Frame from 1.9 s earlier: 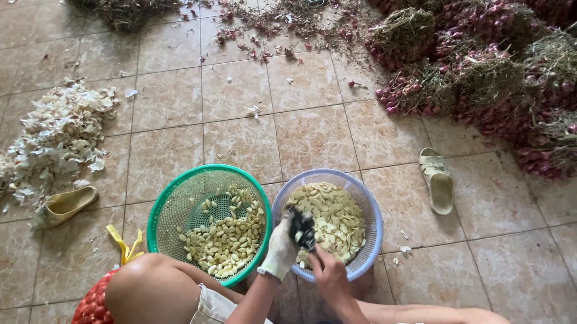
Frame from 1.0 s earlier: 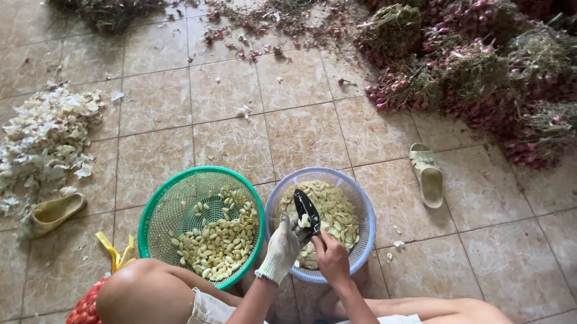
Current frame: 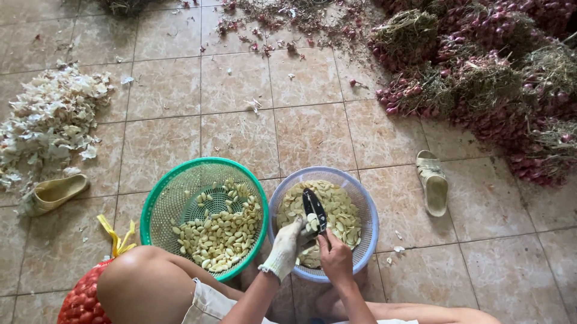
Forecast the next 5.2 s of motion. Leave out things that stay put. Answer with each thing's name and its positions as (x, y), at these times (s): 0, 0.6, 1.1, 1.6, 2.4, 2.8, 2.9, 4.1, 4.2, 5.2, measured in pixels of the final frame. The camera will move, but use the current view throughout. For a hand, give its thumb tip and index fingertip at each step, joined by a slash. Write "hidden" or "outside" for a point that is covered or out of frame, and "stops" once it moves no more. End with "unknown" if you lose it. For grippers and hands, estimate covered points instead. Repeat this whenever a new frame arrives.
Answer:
black handheld slicer: (316, 213) (306, 223) (323, 214) (324, 211) (291, 223) (298, 221) (290, 227) (298, 227) (302, 220) (309, 217)
left hand: (302, 220)/(311, 220) (295, 210)/(307, 216) (316, 235)/(310, 237) (225, 224)/(226, 222) (278, 224)/(284, 215) (277, 218)/(281, 210) (272, 215)/(282, 209) (283, 234)/(290, 215) (274, 218)/(297, 212) (284, 214)/(301, 210)
right hand: (318, 239)/(328, 227) (313, 249)/(319, 236) (329, 241)/(337, 227) (326, 239)/(338, 225) (300, 253)/(305, 240) (306, 251)/(308, 238) (301, 255)/(306, 241) (308, 252)/(309, 240) (310, 247)/(310, 240) (314, 244)/(320, 233)

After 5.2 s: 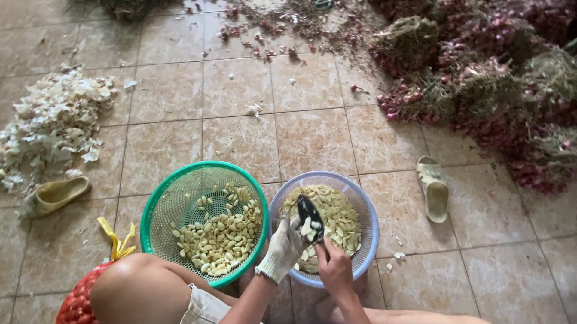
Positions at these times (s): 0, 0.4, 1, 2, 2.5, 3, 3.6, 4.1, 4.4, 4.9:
black handheld slicer: (311, 221) (313, 219) (307, 227) (320, 222) (318, 215) (316, 218) (308, 222) (304, 222) (311, 227) (303, 232)
left hand: (286, 218)/(302, 214) (283, 214)/(306, 217) (301, 215)/(311, 223) (313, 240)/(313, 235) (239, 270)/(241, 272) (247, 259)/(246, 259) (219, 226)/(218, 225) (228, 217)/(230, 212) (275, 225)/(277, 215) (282, 230)/(296, 227)
right hand: (315, 249)/(321, 238) (317, 247)/(326, 235) (313, 253)/(321, 240) (328, 253)/(333, 234) (323, 248)/(331, 230) (321, 249)/(330, 231) (313, 253)/(322, 235) (309, 255)/(317, 239) (314, 260)/(322, 245) (309, 259)/(316, 247)

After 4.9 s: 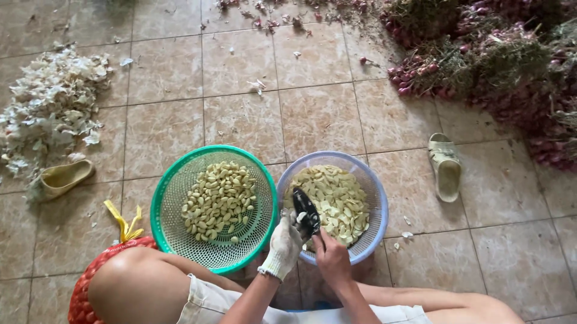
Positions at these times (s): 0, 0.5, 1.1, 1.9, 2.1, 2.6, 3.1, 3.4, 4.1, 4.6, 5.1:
black handheld slicer: (307, 212) (314, 209) (305, 218) (330, 200) (325, 200) (334, 197) (317, 210) (305, 214) (312, 204) (308, 212) (302, 219)
left hand: (286, 211)/(300, 207) (289, 208)/(305, 205) (287, 201)/(302, 202) (291, 213)/(290, 205) (234, 225)/(230, 226) (246, 214)/(245, 212) (296, 206)/(296, 204) (287, 202)/(291, 201) (299, 207)/(308, 202) (287, 203)/(302, 195) (287, 201)/(301, 197)
right hand: (313, 240)/(320, 227) (317, 237)/(321, 230) (314, 245)/(320, 233) (336, 230)/(342, 219) (328, 228)/(338, 215) (334, 226)/(346, 216) (321, 240)/(330, 227) (312, 243)/(319, 230) (317, 230)/(324, 221) (313, 238)/(321, 228) (308, 245)/(315, 233)

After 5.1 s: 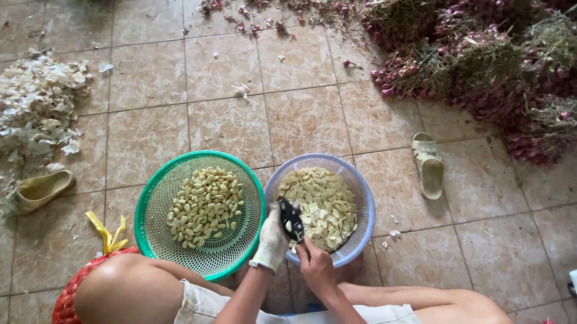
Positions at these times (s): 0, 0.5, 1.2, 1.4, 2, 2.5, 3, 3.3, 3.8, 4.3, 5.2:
black handheld slicer: (291, 221) (304, 208) (300, 211) (305, 204) (306, 206) (321, 194) (331, 192) (320, 197) (316, 200) (311, 203) (292, 222)
left hand: (276, 204)/(289, 199) (286, 209)/(299, 203) (281, 205)/(297, 204) (284, 204)/(303, 212) (306, 219)/(304, 221) (212, 223)/(215, 225) (227, 232)/(221, 229) (226, 225)/(230, 221) (248, 208)/(247, 210) (252, 214)/(250, 209) (269, 205)/(295, 202)
right hand: (298, 247)/(304, 235) (307, 234)/(314, 225) (306, 237)/(313, 226) (310, 231)/(319, 220) (316, 233)/(322, 216) (323, 223)/(334, 212) (329, 222)/(342, 213) (321, 226)/(334, 216) (317, 229)/(330, 217) (313, 232)/(324, 219) (301, 251)/(308, 237)

